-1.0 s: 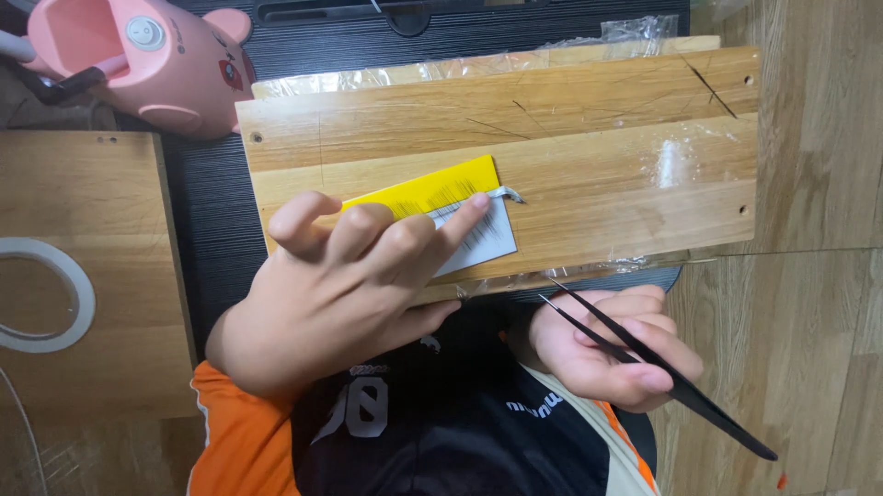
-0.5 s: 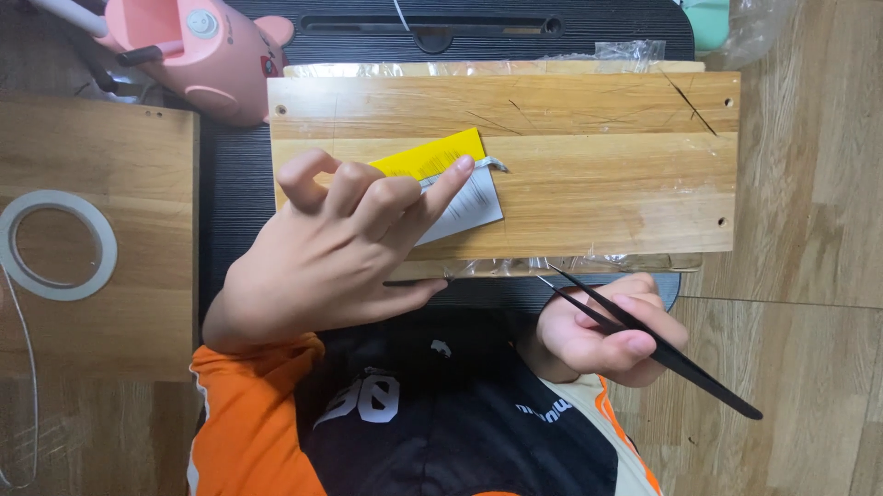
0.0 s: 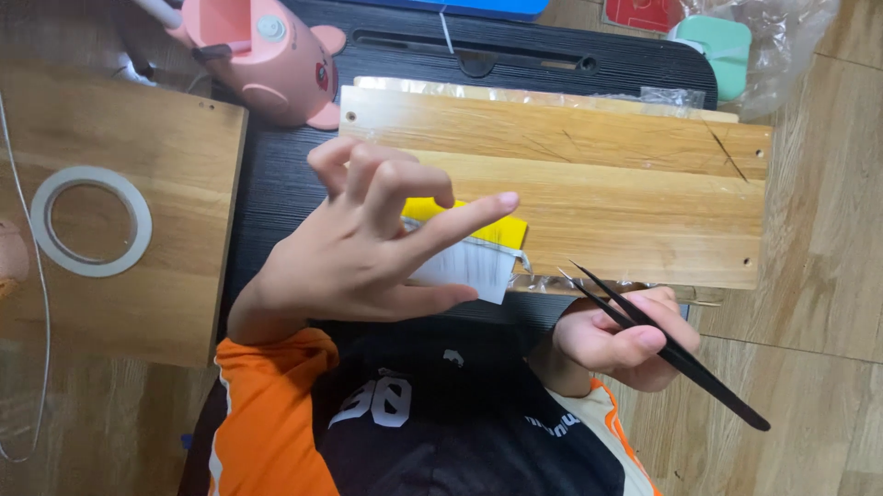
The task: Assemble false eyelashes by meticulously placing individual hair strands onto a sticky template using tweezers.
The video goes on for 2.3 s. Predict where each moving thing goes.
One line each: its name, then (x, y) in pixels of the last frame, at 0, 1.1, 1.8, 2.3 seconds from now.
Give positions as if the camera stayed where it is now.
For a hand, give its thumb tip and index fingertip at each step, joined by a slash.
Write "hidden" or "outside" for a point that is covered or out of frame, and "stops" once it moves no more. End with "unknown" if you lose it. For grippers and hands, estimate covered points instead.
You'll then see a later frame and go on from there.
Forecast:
black tweezers: (668, 350) (654, 347) (619, 355) (619, 336)
yellow and white eyelash template card: (457, 248) (462, 256) (468, 202) (473, 191)
left hand: (479, 298)/(500, 203) (482, 285)/(508, 209) (504, 236)/(522, 183) (494, 225)/(515, 170)
right hand: (661, 339)/(634, 311) (648, 340)/(625, 316) (616, 361)/(602, 330) (621, 334)/(599, 315)

